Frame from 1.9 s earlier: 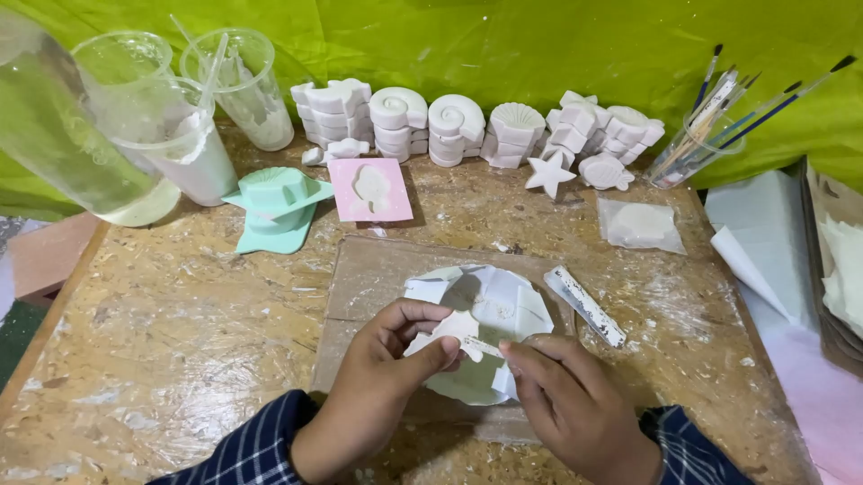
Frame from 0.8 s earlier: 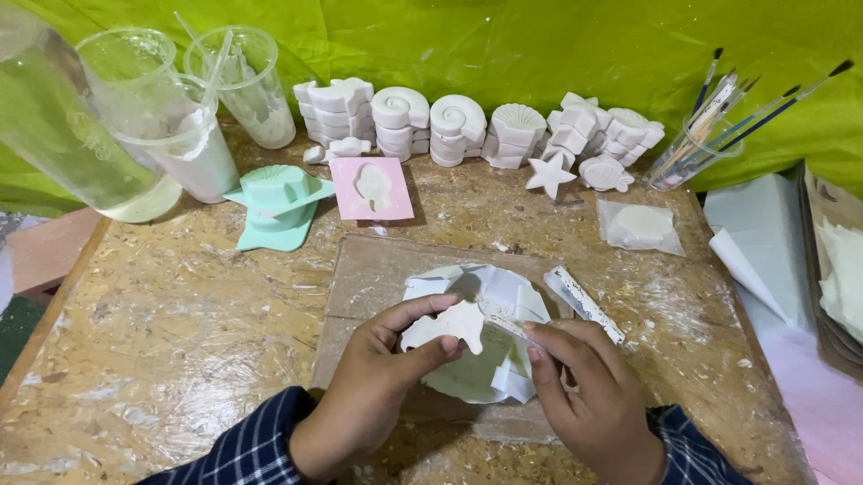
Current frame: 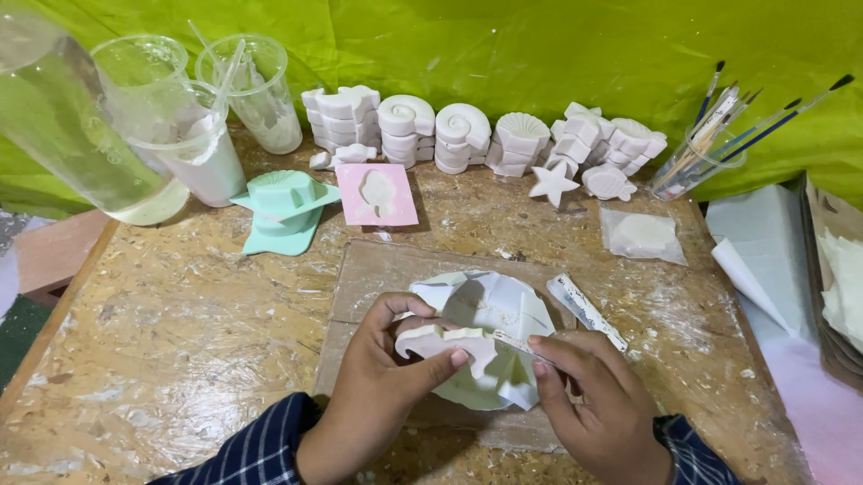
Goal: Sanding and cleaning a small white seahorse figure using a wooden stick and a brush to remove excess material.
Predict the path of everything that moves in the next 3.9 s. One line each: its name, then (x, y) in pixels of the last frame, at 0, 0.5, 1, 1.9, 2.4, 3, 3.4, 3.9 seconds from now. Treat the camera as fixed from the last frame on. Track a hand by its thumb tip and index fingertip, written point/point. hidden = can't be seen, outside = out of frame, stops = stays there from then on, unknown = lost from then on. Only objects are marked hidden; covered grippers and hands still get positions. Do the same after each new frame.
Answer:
white plaster seahorse figure: (449, 344) (451, 334) (454, 328) (470, 354) (474, 361) (466, 364) (471, 370) (467, 361)
thin wooden sanding stick: (516, 344) (518, 339) (486, 360) (497, 338) (507, 335) (507, 338) (507, 340) (498, 351)
left hand: (463, 355)/(433, 316) (452, 344)/(426, 317) (460, 343)/(470, 304) (474, 365)/(485, 334) (467, 361)/(487, 331) (462, 360)/(490, 331) (464, 363)/(488, 335) (460, 359)/(481, 328)
right hand: (542, 367)/(538, 340) (541, 364)/(538, 335) (518, 381)/(508, 356) (534, 363)/(518, 338) (533, 362)/(526, 337) (529, 365)/(525, 340) (537, 364)/(532, 339) (531, 372)/(524, 348)

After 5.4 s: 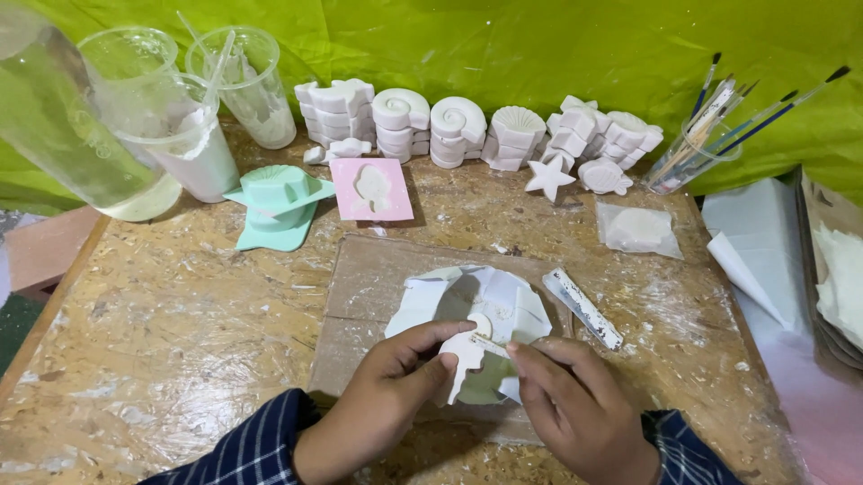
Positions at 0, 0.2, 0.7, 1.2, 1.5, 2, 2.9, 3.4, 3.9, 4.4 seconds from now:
white plaster seahorse figure: (464, 353) (466, 353) (462, 349) (463, 349) (463, 351) (464, 355) (456, 346) (452, 341) (460, 340) (459, 330)
thin wooden sanding stick: (492, 346) (497, 338) (491, 345) (493, 345) (498, 338) (505, 334) (510, 337) (509, 336) (509, 324) (489, 332)
left hand: (455, 352)/(479, 330) (456, 356)/(482, 329) (462, 361)/(478, 329) (466, 360)/(478, 334) (464, 361)/(477, 334) (467, 366)/(470, 347) (457, 350)/(460, 333) (452, 346)/(454, 329) (461, 360)/(458, 325) (453, 369)/(449, 319)
right hand: (526, 367)/(517, 345) (527, 358)/(523, 337) (528, 366)/(519, 344) (524, 366)/(518, 342) (528, 361)/(524, 336) (536, 355)/(530, 334) (540, 360)/(535, 335) (539, 357)/(532, 335) (537, 350)/(532, 326) (519, 363)/(514, 338)

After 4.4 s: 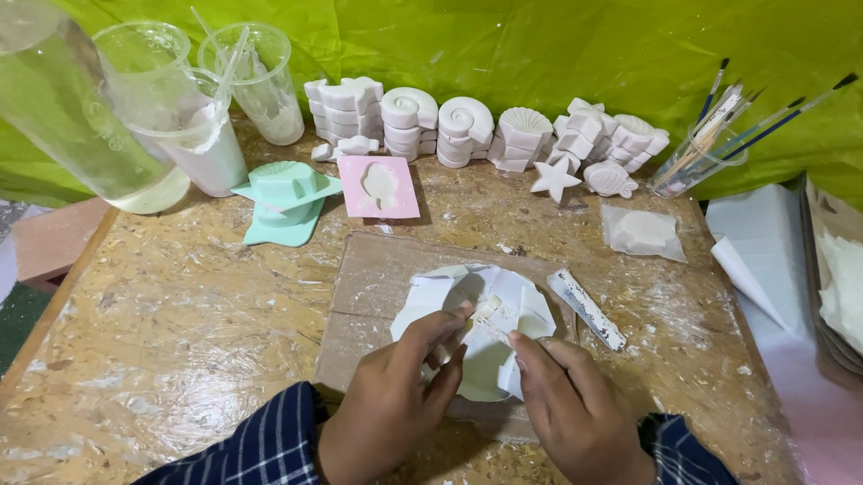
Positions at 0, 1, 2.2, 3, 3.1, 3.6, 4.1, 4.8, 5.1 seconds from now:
white plaster seahorse figure: (465, 327) (464, 323) (470, 331) (462, 350) (462, 344) (459, 340) (452, 341) stops
thin wooden sanding stick: (495, 330) (490, 334) (509, 340) (510, 314) (511, 322) (499, 332) (486, 335) (480, 349) (480, 350)
left hand: (459, 365)/(456, 315) (463, 362)/(450, 328) (470, 342)/(472, 313) (473, 355)/(470, 298) (471, 355)/(462, 314) (458, 364)/(458, 311) (459, 362)/(443, 339) (464, 360)/(448, 344) (459, 359)/(444, 351)
right hand: (524, 362)/(520, 336) (517, 368)/(511, 338) (531, 370)/(531, 337) (544, 342)/(534, 314) (541, 346)/(533, 320) (532, 382)/(525, 342) (512, 385)/(510, 342) (503, 403)/(499, 360) (505, 406)/(499, 362)

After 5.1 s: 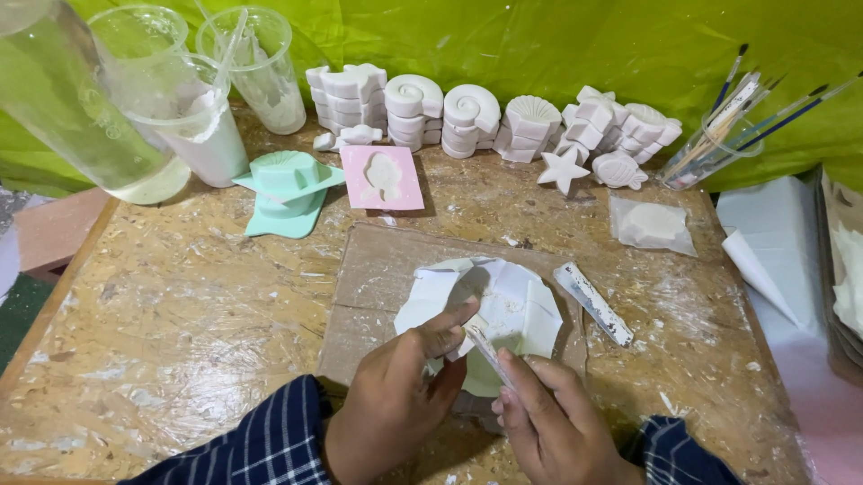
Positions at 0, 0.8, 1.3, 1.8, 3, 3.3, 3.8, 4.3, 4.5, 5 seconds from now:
white plaster seahorse figure: (457, 345) (461, 342) (460, 335) (460, 337) (465, 334) (466, 331) (465, 330) (463, 319) (463, 317) (465, 311)
thin wooden sanding stick: (485, 346) (487, 343) (492, 335) (487, 335) (475, 340) (471, 344) (478, 335) (493, 322) (475, 344) (472, 341)
left hand: (464, 357)/(450, 349) (471, 361)/(463, 323) (470, 354)/(470, 308) (472, 356)/(471, 306) (474, 357)/(462, 275) (467, 354)/(467, 278) (474, 361)/(470, 267) (463, 364)/(468, 267) (462, 363)/(468, 266) (463, 364)/(452, 257)
right hand: (511, 404)/(505, 359) (510, 395)/(508, 359) (515, 387)/(512, 350) (517, 386)/(509, 350) (515, 386)/(503, 356) (513, 387)/(502, 357) (529, 368)/(508, 343) (541, 356)/(519, 330) (521, 375)/(507, 347) (518, 381)/(499, 346)

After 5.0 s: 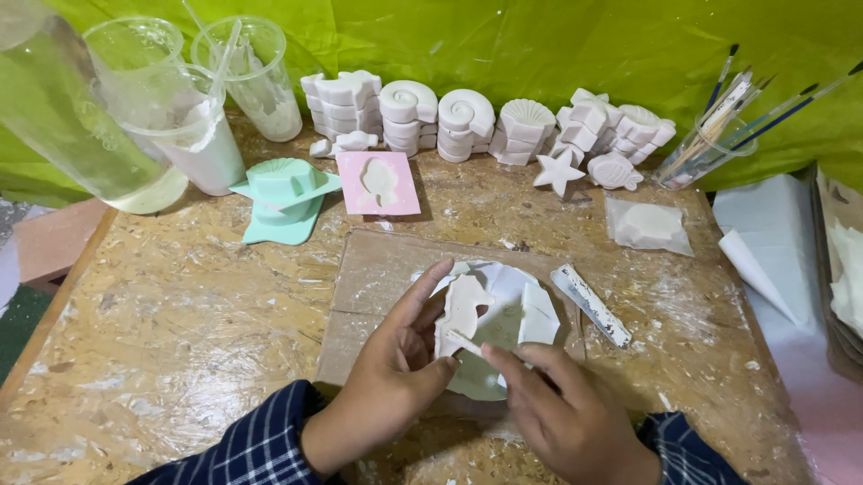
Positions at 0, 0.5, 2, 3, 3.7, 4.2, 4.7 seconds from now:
thin wooden sanding stick: (468, 344) (483, 324) (458, 363) (483, 324) (477, 333) (497, 310) (486, 319)
left hand: (459, 368)/(446, 261) (468, 370)/(455, 261) (434, 364)/(453, 273) (455, 354)/(453, 266) (460, 359)/(459, 268) (463, 363)/(461, 273) (464, 362)/(464, 273)
right hand: (515, 383)/(495, 348) (528, 360)/(506, 329) (517, 386)/(490, 363) (529, 358)/(509, 326) (526, 366)/(507, 336) (541, 346)/(520, 314) (528, 364)/(514, 329)

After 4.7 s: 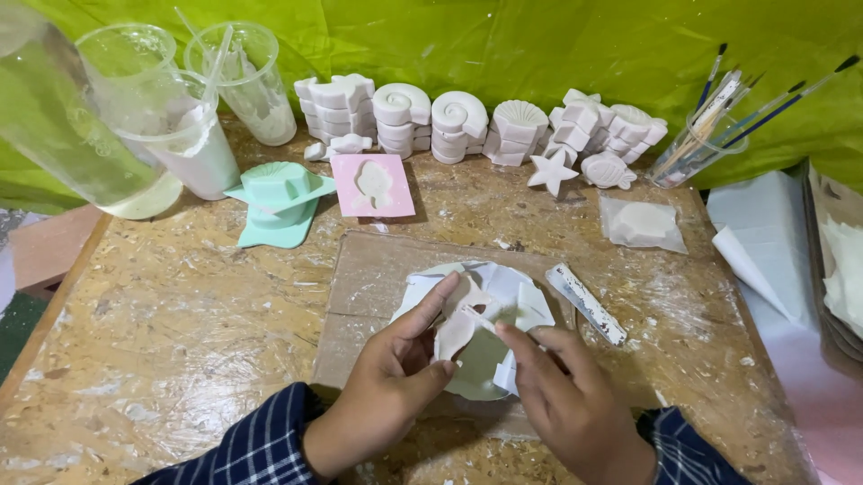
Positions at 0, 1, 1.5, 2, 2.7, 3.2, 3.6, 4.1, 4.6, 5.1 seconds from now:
white plaster seahorse figure: (456, 321) (450, 314) (448, 312) (442, 303) (448, 308) stops
thin wooden sanding stick: (481, 319) (486, 316) (481, 321) (473, 321) (469, 323) (479, 314) (470, 328) (481, 322) (464, 340) (462, 346)
left hand: (459, 362)/(459, 273) (452, 361)/(446, 269) (449, 355)/(443, 266) (445, 349)/(436, 259) (450, 350)/(444, 262) (455, 354)/(449, 268) (451, 352)/(445, 265) (452, 357)/(447, 266) (450, 356)/(445, 265) (452, 360)/(445, 259)
right hand: (524, 363)/(509, 328) (525, 358)/(513, 324) (525, 357)/(509, 325) (518, 365)/(501, 331) (513, 370)/(495, 336) (523, 361)/(506, 324) (512, 375)/(496, 338) (520, 363)/(504, 326) (515, 379)/(495, 346) (513, 388)/(496, 355)

